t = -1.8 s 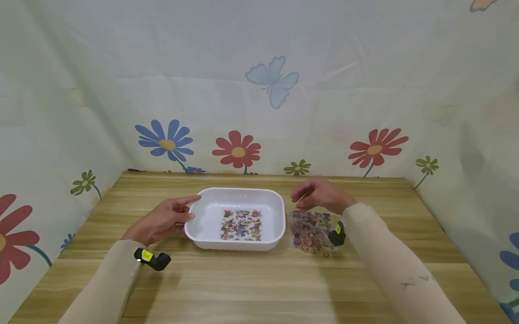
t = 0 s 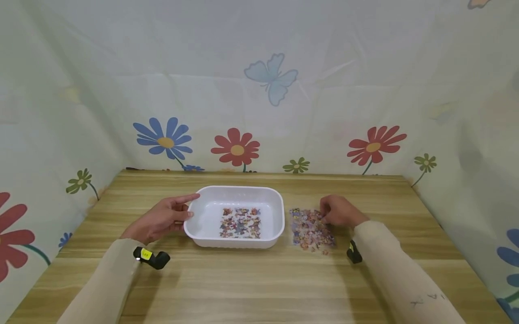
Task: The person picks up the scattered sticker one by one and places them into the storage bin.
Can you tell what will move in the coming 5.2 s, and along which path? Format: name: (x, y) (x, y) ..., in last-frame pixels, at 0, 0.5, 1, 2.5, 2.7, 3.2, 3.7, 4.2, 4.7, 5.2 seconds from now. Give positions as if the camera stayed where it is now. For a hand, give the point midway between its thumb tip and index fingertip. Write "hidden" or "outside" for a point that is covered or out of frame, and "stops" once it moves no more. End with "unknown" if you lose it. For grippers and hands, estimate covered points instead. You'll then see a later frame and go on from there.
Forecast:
clear cartoon sticker sheet: (313, 230) (314, 230) (314, 229) (312, 217) (312, 216) (309, 215) (303, 215) (296, 215) (290, 213) (285, 211)
right hand: (316, 217) (315, 215) (314, 207) (316, 195) (316, 194) (312, 194) (305, 193) (300, 193) (295, 192) (290, 189)

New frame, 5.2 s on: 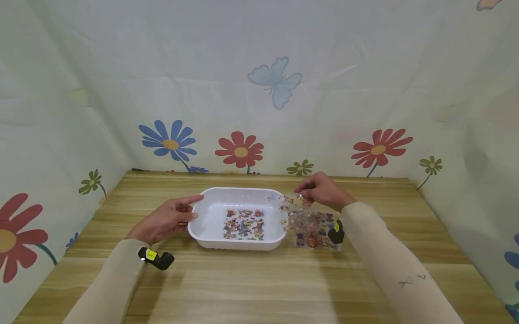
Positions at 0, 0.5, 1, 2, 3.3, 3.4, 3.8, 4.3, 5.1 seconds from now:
clear cartoon sticker sheet: (288, 214) (280, 213) (270, 212) (257, 215) (246, 223) stops
right hand: (293, 192) (286, 191) (280, 191) (264, 193) (250, 202) (249, 202) (252, 202) (255, 201) (260, 201)

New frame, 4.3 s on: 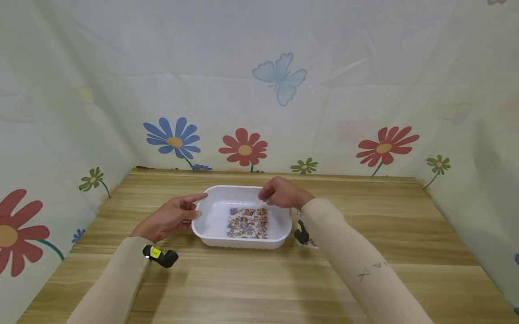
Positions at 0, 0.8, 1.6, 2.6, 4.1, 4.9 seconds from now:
right hand: (259, 199) (264, 199) (276, 197) (296, 200) (323, 212) (321, 211)

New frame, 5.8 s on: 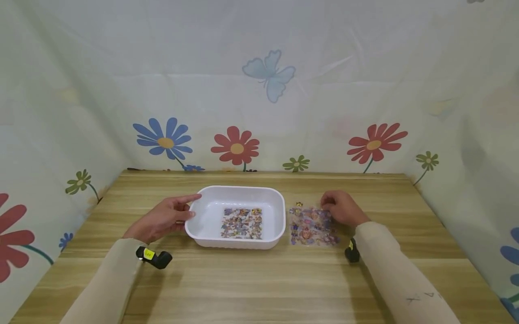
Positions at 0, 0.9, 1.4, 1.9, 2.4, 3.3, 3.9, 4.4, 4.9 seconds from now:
clear cartoon sticker sheet: (313, 222) (315, 218) (312, 215) (304, 214) (289, 213) (264, 211) (250, 216) (244, 219) (241, 221)
right hand: (316, 205) (319, 199) (315, 194) (304, 192) (292, 190) (272, 189) (261, 193) (254, 197) (250, 201)

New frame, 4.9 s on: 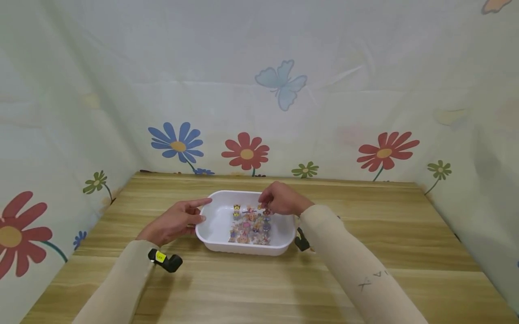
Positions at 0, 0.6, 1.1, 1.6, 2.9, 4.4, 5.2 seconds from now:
right hand: (260, 205) (257, 208) (259, 211) (261, 208) (279, 200) (326, 210) (326, 217)

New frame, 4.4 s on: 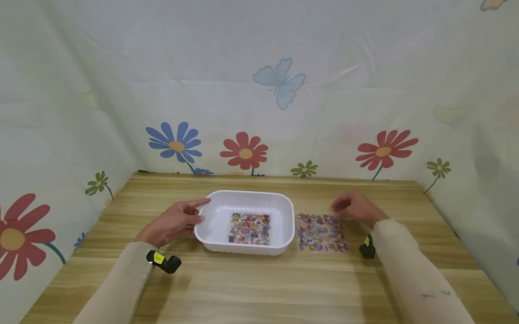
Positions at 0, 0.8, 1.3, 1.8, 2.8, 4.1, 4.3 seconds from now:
clear cartoon sticker sheet: (321, 232) (320, 230) (321, 228) (324, 226) (325, 222) (304, 221) (297, 220)
right hand: (326, 210) (325, 217) (326, 212) (328, 208) (326, 202) (305, 198) (301, 197)

